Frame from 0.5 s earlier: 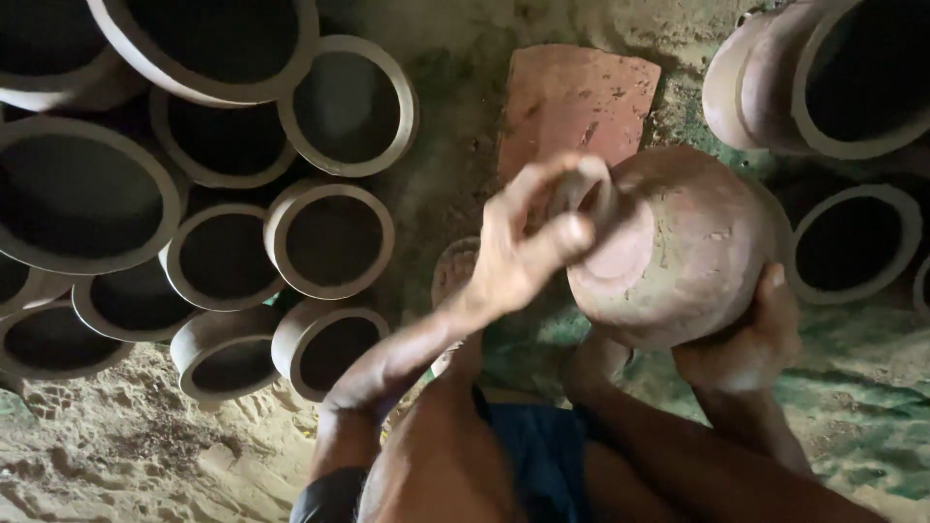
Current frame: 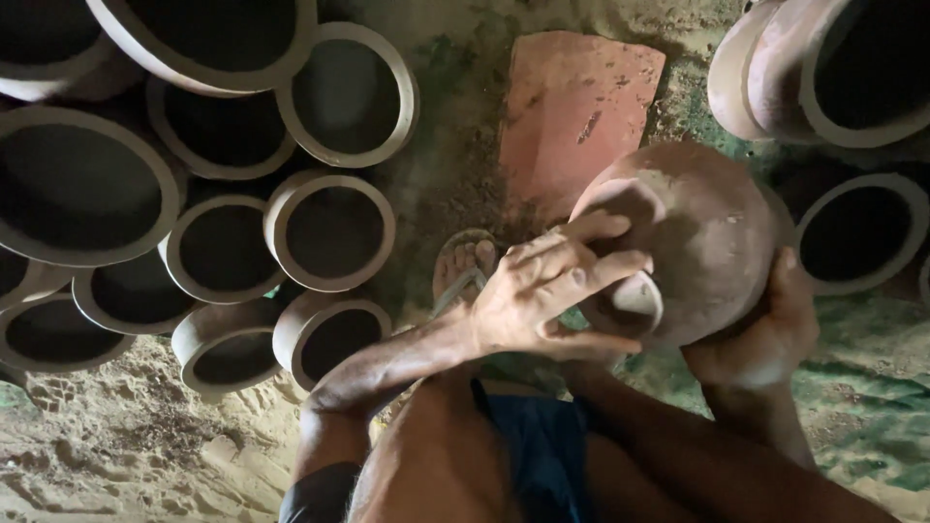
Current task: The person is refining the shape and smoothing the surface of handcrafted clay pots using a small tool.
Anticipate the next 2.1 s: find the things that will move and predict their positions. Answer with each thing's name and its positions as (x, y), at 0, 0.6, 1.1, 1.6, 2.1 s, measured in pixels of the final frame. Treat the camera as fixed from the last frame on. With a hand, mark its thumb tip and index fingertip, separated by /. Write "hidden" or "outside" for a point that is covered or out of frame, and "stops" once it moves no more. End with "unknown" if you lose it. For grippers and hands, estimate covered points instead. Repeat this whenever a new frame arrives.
round brown clay pot: (683, 243) (683, 239) (684, 239) (705, 224) (715, 223)
small ring-shaped scraping tool: (628, 301) (557, 172) (597, 274) (630, 304) (635, 277)
left hand: (632, 342)/(633, 256) (514, 173)/(561, 147) (607, 312)/(604, 213) (633, 350)/(631, 259) (643, 336)/(633, 224)
right hand: (799, 246)/(730, 191) (795, 239)/(720, 192) (800, 231)/(734, 184) (830, 236)/(761, 182) (798, 265)/(749, 221)

